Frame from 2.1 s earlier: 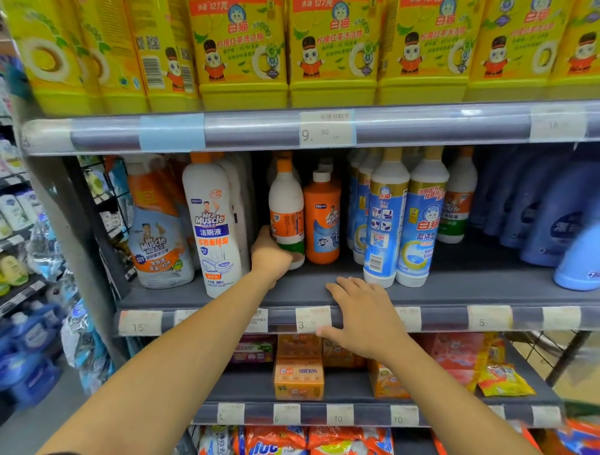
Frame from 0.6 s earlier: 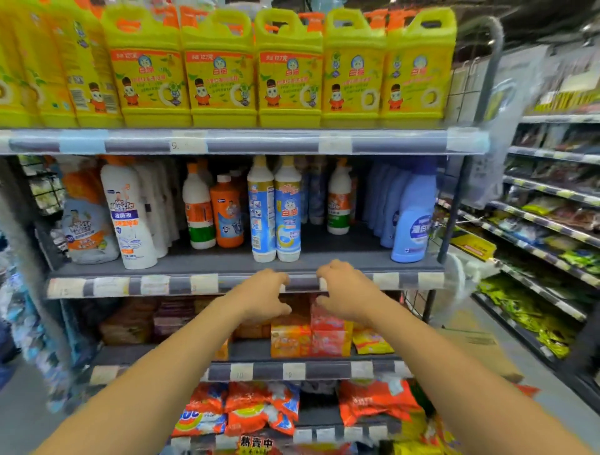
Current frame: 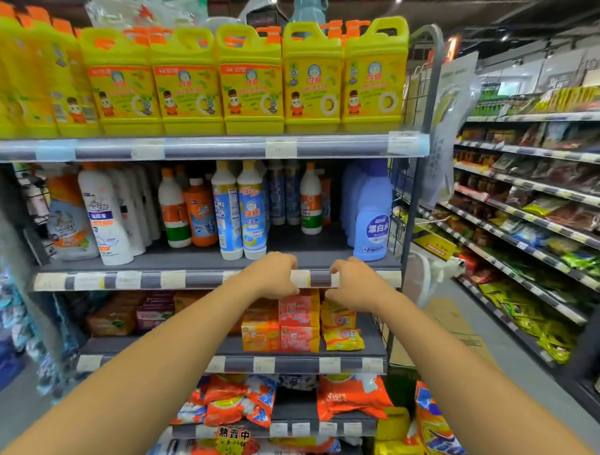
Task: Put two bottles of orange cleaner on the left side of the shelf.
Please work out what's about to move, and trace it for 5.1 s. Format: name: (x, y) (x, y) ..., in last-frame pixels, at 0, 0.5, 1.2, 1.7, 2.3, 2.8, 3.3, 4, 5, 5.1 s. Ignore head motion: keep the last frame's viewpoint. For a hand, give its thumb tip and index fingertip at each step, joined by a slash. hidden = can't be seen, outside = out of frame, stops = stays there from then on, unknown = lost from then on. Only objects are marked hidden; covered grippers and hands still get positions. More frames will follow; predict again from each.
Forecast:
white bottle with orange and green label: (311, 201) (311, 201) (309, 195) (295, 212) (295, 215) (292, 224) (258, 278) (155, 292) (132, 235) (135, 232)
orange drain cleaner bottle: (325, 199) (325, 199) (325, 199) (318, 190) (320, 192) (319, 211) (314, 253) (224, 273) (189, 219) (190, 220)
left hand: (297, 287)/(295, 264) (313, 236)/(300, 223) (317, 203)/(307, 203) (308, 217)/(293, 212) (309, 217)/(295, 215) (306, 223)/(289, 221) (279, 280)/(262, 271) (181, 298)/(164, 283) (146, 238)/(138, 226) (149, 236)/(140, 224)
right hand: (325, 290)/(331, 270) (315, 253)/(321, 234) (335, 221)/(333, 212) (313, 201)/(329, 194) (308, 195)/(316, 196) (304, 207)/(317, 207) (295, 254)/(315, 242) (202, 275)/(227, 259) (169, 221)/(198, 208) (171, 225)/(200, 210)

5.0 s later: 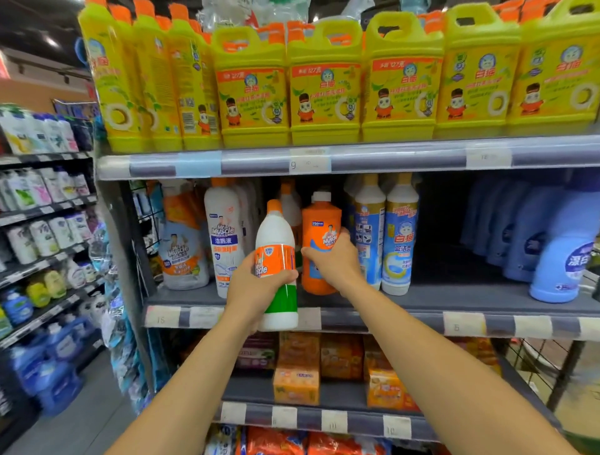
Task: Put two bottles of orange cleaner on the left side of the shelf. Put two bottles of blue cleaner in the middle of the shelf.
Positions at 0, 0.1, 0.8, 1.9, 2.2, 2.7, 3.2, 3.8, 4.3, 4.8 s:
white bottle with orange and green label: (277, 266) (276, 262) (280, 241) (285, 241) stops
blue-label cleaner bottle with gold cap: (419, 206) (419, 206) (419, 206) (419, 206) (419, 206) (419, 206) (419, 206) (419, 206) (408, 204) (439, 210)
left hand: (299, 271)/(273, 254) (297, 268)/(272, 251) (299, 259)/(271, 233) (300, 283)/(278, 269) (315, 296)/(298, 279) (434, 346)/(415, 325) (482, 328)/(456, 296) (458, 264)/(433, 239) (440, 243)/(421, 223) (421, 228)/(405, 209)
right hand: (302, 247)/(329, 231) (301, 251)/(329, 233) (303, 267)/(328, 247) (315, 285)/(334, 270) (346, 301)/(352, 281) (487, 334)/(480, 316) (506, 305)/(493, 281) (423, 232)/(432, 213) (396, 216)/(409, 209) (425, 222)/(435, 214)

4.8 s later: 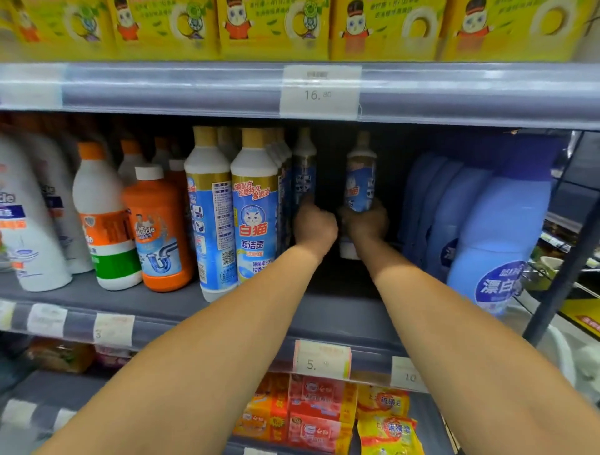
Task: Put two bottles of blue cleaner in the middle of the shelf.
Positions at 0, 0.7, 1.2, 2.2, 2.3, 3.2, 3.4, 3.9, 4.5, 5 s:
blue-label cleaner bottle with gold cap: (359, 194) (386, 213) (382, 215) (392, 233) (402, 243) (264, 307) (240, 280) (240, 237) (245, 229) (245, 227)
blue-label cleaner bottle with gold cap: (304, 178) (304, 180) (304, 181) (341, 218) (346, 227) (169, 294) (152, 270) (184, 231) (194, 224) (195, 223)
left hand: (321, 216)/(309, 190) (322, 218)/(294, 208) (309, 203)/(290, 203) (365, 244)/(346, 235) (374, 249)/(348, 244) (183, 328)/(184, 307) (164, 309)/(161, 285) (195, 264)/(188, 239) (210, 257)/(197, 233) (209, 255)/(194, 232)
right hand: (339, 208)/(358, 199) (361, 227)/(381, 219) (355, 232)/(379, 219) (365, 242)/(382, 241) (372, 246)/(390, 247) (232, 322)/(263, 299) (208, 296)/(243, 275) (213, 256)/(244, 235) (218, 250)/(254, 225) (219, 250)/(253, 227)

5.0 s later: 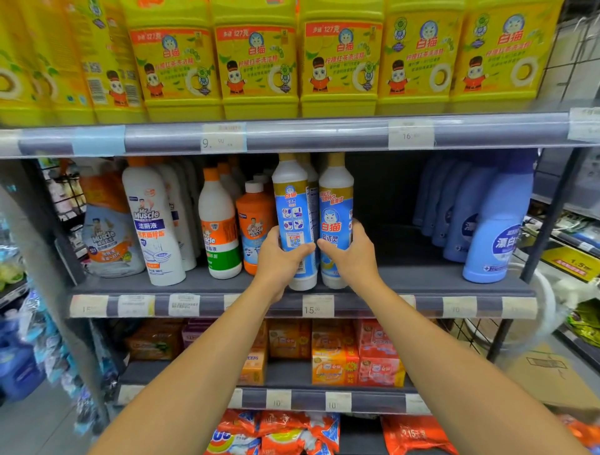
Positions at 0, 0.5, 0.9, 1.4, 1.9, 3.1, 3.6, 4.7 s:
left hand: (312, 242)/(295, 228) (314, 245)/(295, 227) (318, 243)/(297, 225) (318, 245)/(299, 226) (321, 249)/(297, 228) (334, 275)/(298, 243) (324, 267)/(290, 245) (321, 269)/(298, 246)
right hand: (318, 238)/(337, 221) (318, 238)/(337, 219) (320, 242)/(336, 223) (322, 240)/(339, 223) (321, 244)/(338, 223) (324, 262)/(343, 240) stops

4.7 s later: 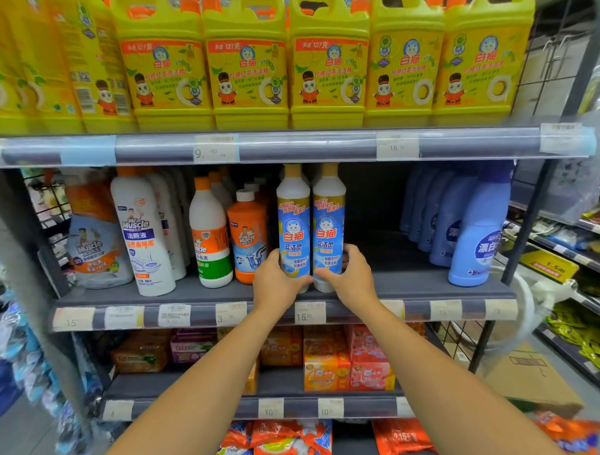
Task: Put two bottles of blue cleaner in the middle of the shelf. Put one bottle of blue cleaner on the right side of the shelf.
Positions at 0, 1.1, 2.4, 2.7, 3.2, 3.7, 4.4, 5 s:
blue bleach bottle: (481, 227) (481, 227) (462, 226) (461, 226) (463, 232) (463, 232) (463, 232) hidden
left hand: (312, 275)/(289, 253) (458, 285)/(452, 275) (438, 215)/(461, 226) (434, 217)/(458, 227) (456, 249)/(430, 235) (404, 310)/(386, 285) (174, 327)/(170, 302) (144, 273)/(118, 248)
right hand: (315, 268)/(336, 247) (472, 273)/(479, 254) (493, 223)/(465, 229) (483, 224)/(461, 231) (483, 254)/(493, 233) (426, 311)/(425, 279) (207, 317)/(221, 275) (144, 281)/(183, 246)

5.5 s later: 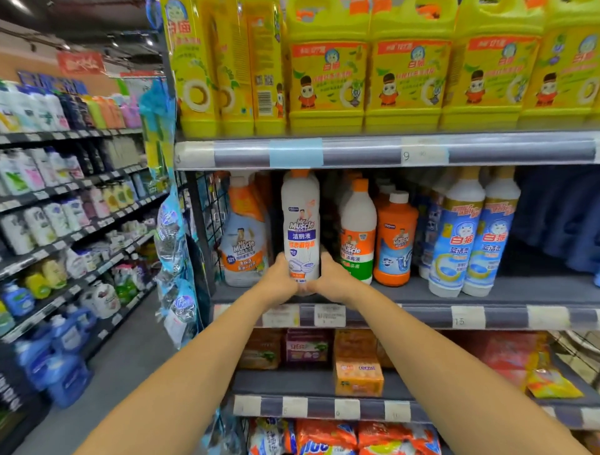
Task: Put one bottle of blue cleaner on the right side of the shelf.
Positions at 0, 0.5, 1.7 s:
left hand: (309, 291)/(295, 256) (304, 288)/(293, 257) (271, 227)/(231, 216)
right hand: (293, 289)/(313, 248) (305, 285)/(312, 255) (313, 329)/(323, 293)

